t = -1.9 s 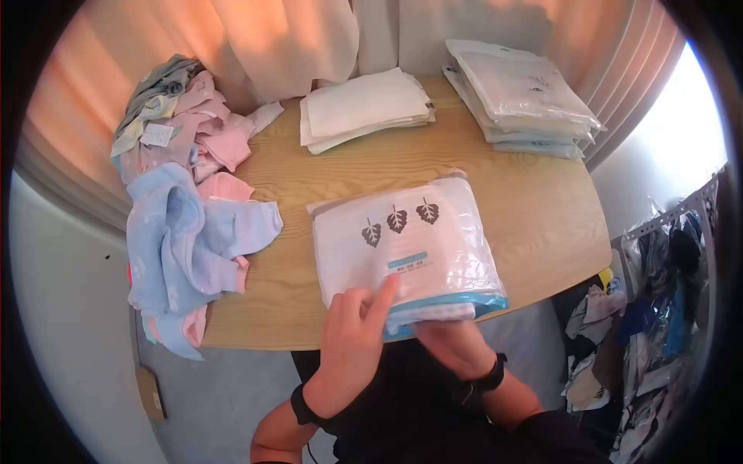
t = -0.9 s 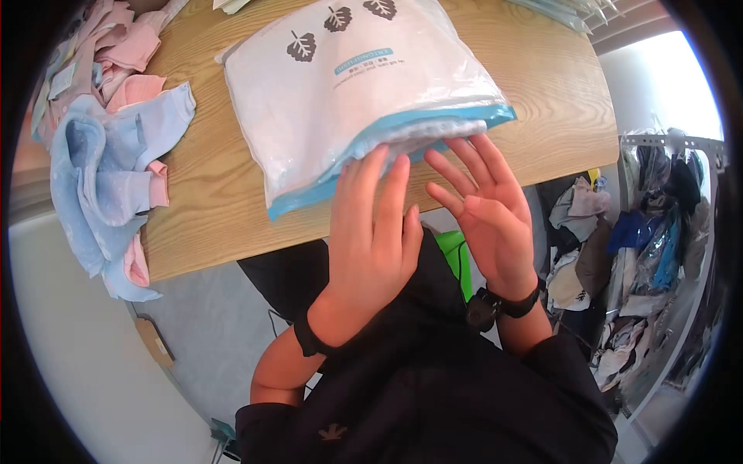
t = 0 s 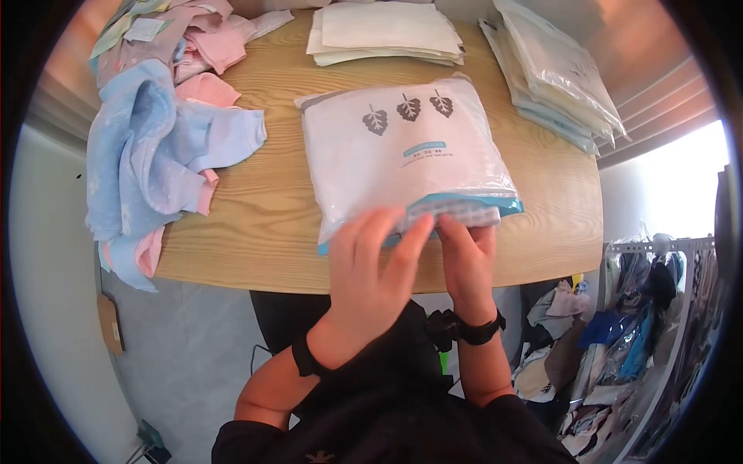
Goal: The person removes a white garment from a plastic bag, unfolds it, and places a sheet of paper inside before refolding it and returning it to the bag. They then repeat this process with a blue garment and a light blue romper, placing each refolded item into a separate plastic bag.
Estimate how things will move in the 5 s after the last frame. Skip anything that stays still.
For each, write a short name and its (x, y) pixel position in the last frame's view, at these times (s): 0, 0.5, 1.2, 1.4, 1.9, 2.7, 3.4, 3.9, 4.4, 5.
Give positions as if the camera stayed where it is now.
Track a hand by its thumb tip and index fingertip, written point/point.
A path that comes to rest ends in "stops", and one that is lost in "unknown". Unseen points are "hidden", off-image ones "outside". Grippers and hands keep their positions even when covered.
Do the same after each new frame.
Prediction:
plastic bag with blue zip edge: (404, 157) (421, 184) (398, 181) (386, 184) (374, 185) (356, 190) (355, 189) (348, 190) (353, 187) (353, 186)
folded white garment: (424, 186) (420, 210) hidden hidden hidden hidden (362, 188) hidden hidden hidden
left hand: (395, 243)/(420, 211) (382, 239)/(399, 215) (372, 246)/(387, 229) (365, 252)/(382, 238) (329, 252)/(342, 232) (283, 257)/(296, 211) (280, 245)/(283, 202) (286, 261)/(294, 227) (294, 259)/(285, 219) (287, 256)/(289, 219)
right hand: (442, 218)/(456, 188) (417, 253)/(403, 229) unknown

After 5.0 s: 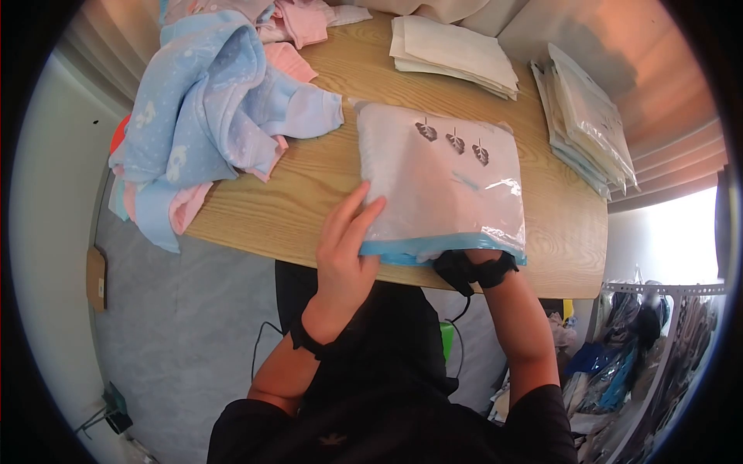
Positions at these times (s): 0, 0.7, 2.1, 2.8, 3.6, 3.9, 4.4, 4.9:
plastic bag with blue zip edge: (442, 183) (435, 181) (454, 169) (441, 171) (452, 181) (458, 186) (531, 224) (452, 172)
folded white garment: hidden hidden (453, 172) (441, 171) (452, 181) (458, 186) (531, 224) (455, 173)
left hand: (361, 234)/(378, 199) (367, 237)/(389, 204) (363, 199)/(390, 174) (449, 234)/(458, 220) (483, 241)/(487, 226) (473, 277)/(482, 259) (453, 243)/(482, 212) (370, 166)/(379, 197)

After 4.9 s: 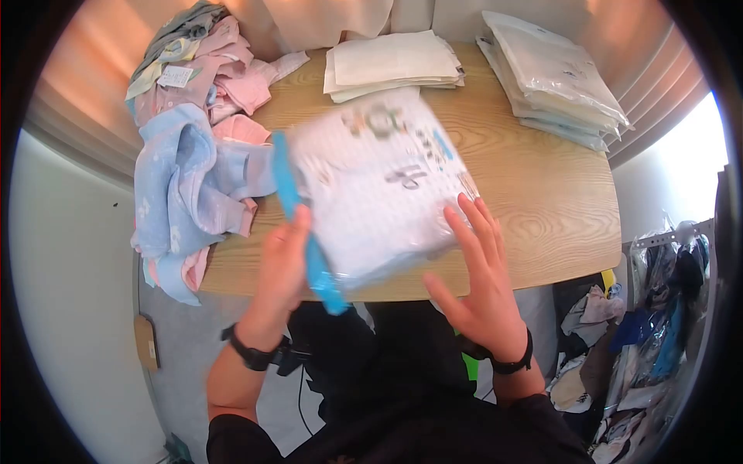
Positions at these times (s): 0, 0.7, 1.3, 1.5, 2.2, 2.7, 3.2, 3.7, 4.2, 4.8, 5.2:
plastic bag with blue zip edge: (374, 191) (414, 208) (421, 210) (391, 197) (391, 197) (391, 197) (379, 209) (341, 226) (400, 258) (563, 82) (546, 77)
folded white garment: (377, 191) (414, 208) (421, 210) (391, 197) (391, 197) (391, 197) (379, 209) (341, 226) (400, 258) (559, 78) (546, 75)
stack of clear plastic packages: (551, 78) (551, 78) (551, 78) (551, 78) (553, 67) (580, 185) (604, 226) stops
left hand: (299, 209)/(323, 231) (391, 283)/(391, 228) (392, 282)/(391, 232) (388, 280)/(377, 235) (367, 265)/(347, 223) (331, 259)/(302, 218) (312, 224)/(309, 202) (274, 260)/(296, 235) (260, 360)/(299, 270) (394, 258)/(384, 228) (392, 257)/(391, 235)
right hand: (431, 278)/(453, 207) (442, 275)/(443, 229) (488, 227)/(495, 180) (576, 128)/(546, 153) (563, 87)/(558, 93) (592, 251)/(585, 239) (590, 332)/(559, 307) (410, 307)/(374, 295) (468, 365)/(488, 301) (583, 83)/(576, 85) (563, 90)/(559, 94)

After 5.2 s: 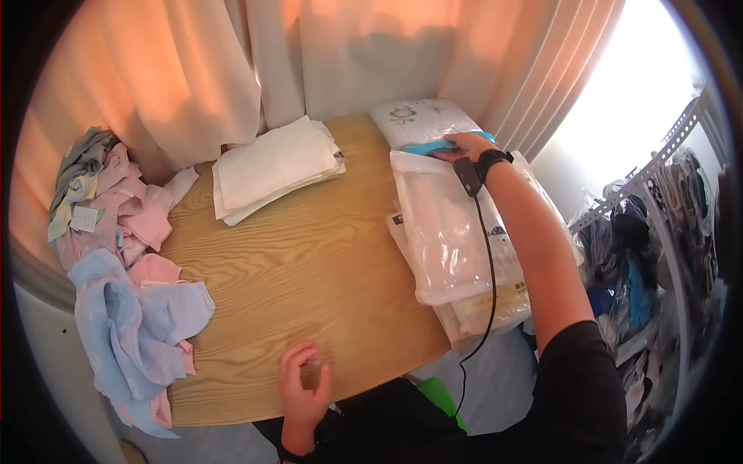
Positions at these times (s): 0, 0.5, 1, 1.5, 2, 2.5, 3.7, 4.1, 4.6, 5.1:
stack of clear plastic packages: (464, 232) (464, 232) (479, 235) (487, 234) (471, 235) stops
light blue dotted romper: (122, 331) (122, 331) (122, 331) (122, 331) (122, 331) (122, 331) (122, 331) (131, 356) (252, 380) (272, 371)
left hand: (323, 367)/(314, 351) (320, 366)/(312, 347) (443, 289)/(415, 270) (446, 322)/(415, 298) (285, 435)/(285, 433) (287, 416)/(287, 416) (143, 361)/(121, 356) (198, 388)/(177, 371) (283, 445)/(279, 437) (174, 410)/(162, 400)
right hand: (446, 133)/(444, 137) (526, 136)/(527, 89) (528, 325)/(520, 321) (533, 291)/(524, 290) (444, 397)/(446, 380) (447, 367)/(444, 357) (340, 330)/(341, 331) (322, 368)/(311, 338) (359, 352)/(351, 328) (368, 343)/(389, 291)

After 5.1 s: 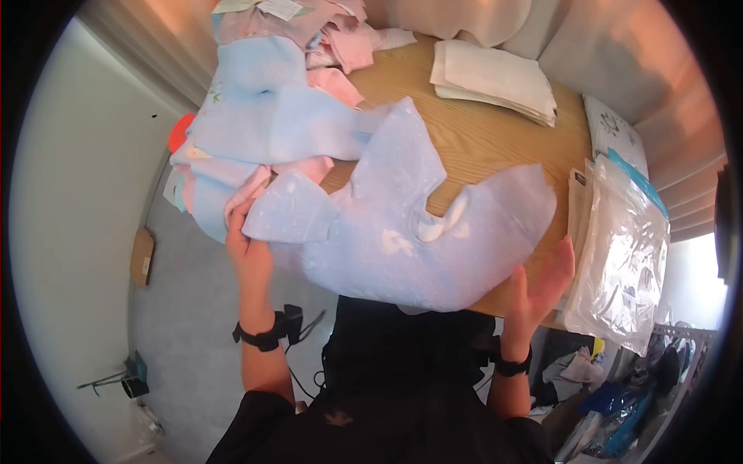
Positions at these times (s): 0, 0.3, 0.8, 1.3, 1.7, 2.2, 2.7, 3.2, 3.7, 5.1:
light blue dotted romper: (395, 238) (453, 285) (510, 282) (502, 267) (401, 166) (424, 189) (432, 187) (431, 197) (432, 202) (435, 206)
left hand: (269, 213)/(263, 197) (428, 364)/(461, 352) (393, 347)/(394, 267) (355, 301)/(347, 279) (140, 146)/(120, 137) (369, 218)/(360, 190) (361, 244)/(348, 213) (357, 221)/(353, 205) stops
right hand: (518, 267)/(564, 237) (415, 307)/(398, 260) (504, 304)/(517, 239) (627, 305)/(638, 253) (647, 230)/(645, 186) (494, 241)/(514, 220) (461, 309)/(487, 260) (473, 306)/(501, 259) (494, 348)/(497, 335) (486, 339)/(478, 338)

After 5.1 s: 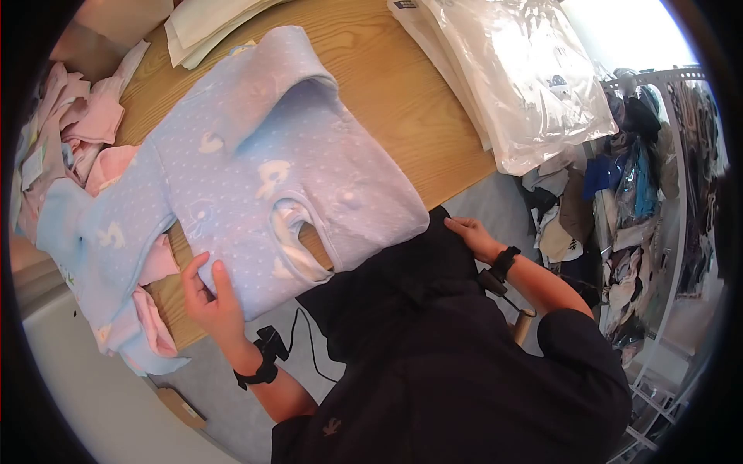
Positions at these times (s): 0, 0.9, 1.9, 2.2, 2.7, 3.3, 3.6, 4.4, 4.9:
light blue dotted romper: (273, 168) (273, 168) (273, 168) (273, 168) (273, 168) (265, 156) (262, 147) stops
white sheet of paper: (215, 17) (215, 17) (215, 17) (215, 17) (215, 17) (215, 17) (215, 17) (215, 17) outside
right hand: (445, 223)/(438, 223) (436, 238)/(437, 222) (398, 234)/(392, 218) (423, 213)/(420, 198) (454, 217)/(448, 208) (395, 184)/(376, 154) (299, 171)/(274, 153) (264, 5)/(244, 13) outside

